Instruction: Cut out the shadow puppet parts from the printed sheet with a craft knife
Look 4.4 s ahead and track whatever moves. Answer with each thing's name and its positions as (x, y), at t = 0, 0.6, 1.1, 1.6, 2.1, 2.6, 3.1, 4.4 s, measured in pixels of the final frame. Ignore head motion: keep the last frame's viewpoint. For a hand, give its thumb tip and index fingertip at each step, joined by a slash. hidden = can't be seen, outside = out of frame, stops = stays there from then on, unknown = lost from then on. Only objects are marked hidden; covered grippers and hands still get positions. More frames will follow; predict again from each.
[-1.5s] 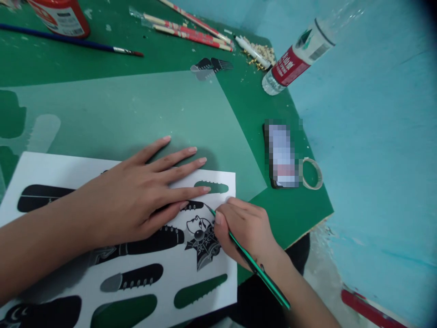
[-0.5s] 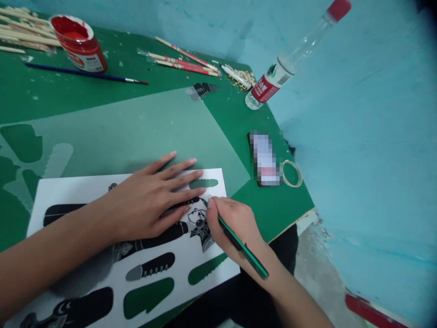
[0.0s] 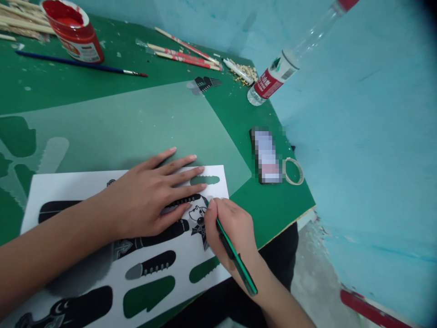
white sheet printed with puppet parts: (123, 251) (122, 252) (123, 252) (129, 253) (135, 260) (198, 252) (209, 229) (204, 235)
green craft knife: (232, 249) (226, 256) (223, 259) (257, 246) (257, 247) (337, 193) (260, 165) (251, 161)
left hand: (189, 204)/(210, 190) (189, 205)/(209, 190) (190, 205)/(210, 190) (184, 193)/(203, 181) (183, 226)/(173, 191) (185, 158)/(178, 164) (185, 163)/(180, 166) (184, 164)/(177, 172)
right hand: (213, 203)/(213, 225) (211, 204)/(210, 230) (210, 205)/(206, 231) (241, 198)/(229, 229) (251, 206)/(236, 235) (399, 126)/(330, 136) (233, 187)/(236, 152) (217, 176)/(226, 156)

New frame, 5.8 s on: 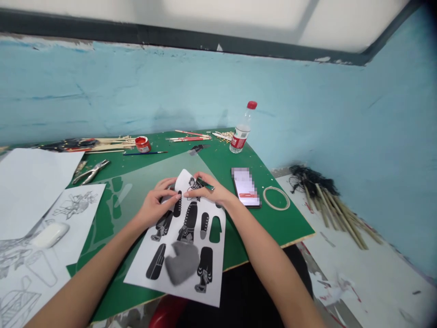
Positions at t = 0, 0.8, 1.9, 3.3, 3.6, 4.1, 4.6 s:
white sheet printed with puppet parts: (183, 239) (182, 239) (183, 236) (186, 212) (190, 221) (188, 219) (186, 214)
green craft knife: (206, 185) (206, 186) (206, 186) (189, 205) (185, 209) (183, 208) (182, 207)
left hand: (180, 195)/(181, 198) (181, 195)/(182, 198) (181, 195)/(181, 197) (160, 222)/(173, 201) (157, 236)/(172, 216) (159, 229)/(173, 216) (162, 224)/(171, 210)
right hand: (185, 195)/(195, 184) (185, 195)/(193, 184) (184, 190)/(191, 181) (182, 197)/(185, 206) (180, 203)/(183, 214) (178, 201)/(182, 214) (179, 197)/(183, 213)

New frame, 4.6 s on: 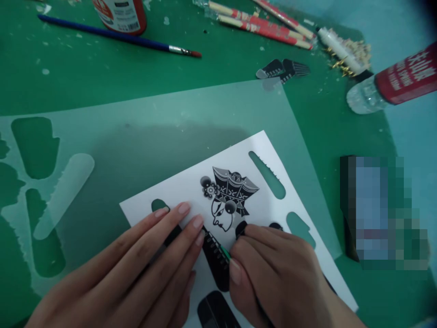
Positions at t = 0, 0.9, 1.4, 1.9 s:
green craft knife: (249, 286) (262, 290) (252, 289) (252, 289)
left hand: (177, 279)/(199, 249) (176, 288)/(196, 253) (180, 288)/(200, 253) (180, 287)/(200, 252)

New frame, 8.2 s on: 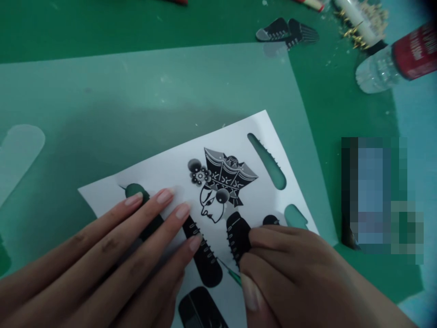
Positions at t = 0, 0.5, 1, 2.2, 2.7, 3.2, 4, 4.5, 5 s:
white sheet printed with puppet parts: hidden hidden (239, 287) (227, 255) (235, 257) (236, 251) (230, 250) (222, 243) (225, 252)
green craft knife: (263, 308) (263, 306) (384, 299) (299, 184) (330, 193) (387, 210) (289, 200) (242, 198) (291, 222)
translucent plastic sheet with cutouts: (137, 182) (137, 182) (137, 182) (168, 184) (180, 192) (168, 174) stops
right hand: (229, 271)/(247, 305) (233, 268)/(246, 301) (286, 207)/(310, 264) (300, 152)/(279, 126) unknown

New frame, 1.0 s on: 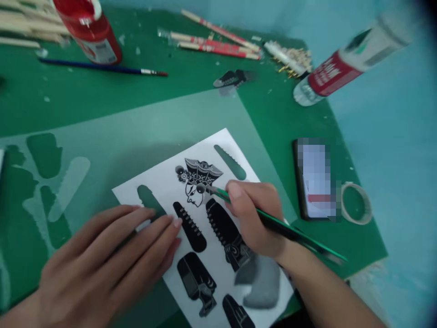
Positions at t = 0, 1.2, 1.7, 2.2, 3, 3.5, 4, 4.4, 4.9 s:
white sheet printed with puppet parts: (217, 248) (215, 238) (221, 237) (219, 231) (216, 231) (211, 229) (210, 231) (221, 250) (233, 273)
green craft knife: (273, 221) (256, 176) (267, 177) (284, 180) (241, 185) (217, 189) (237, 195) (266, 203) (295, 227)
translucent plastic sheet with cutouts: (147, 193) (167, 189) (175, 192) (166, 180) stops
left hand: (168, 242)/(180, 230) (147, 224)/(143, 209) (200, 229)/(192, 211) (190, 185)/(185, 174) (189, 182)/(186, 177) (180, 177)/(178, 172) (175, 178)/(173, 165) (181, 182)/(175, 166) (193, 199)/(183, 184)
right hand: (228, 184)/(248, 216) (233, 154)/(229, 140) unknown

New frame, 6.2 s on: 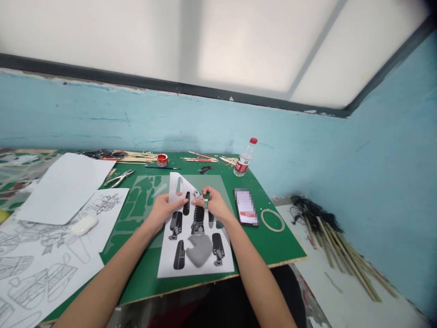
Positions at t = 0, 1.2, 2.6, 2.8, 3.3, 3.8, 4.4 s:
left hand: (187, 196)/(184, 196) (190, 203)/(186, 204) stops

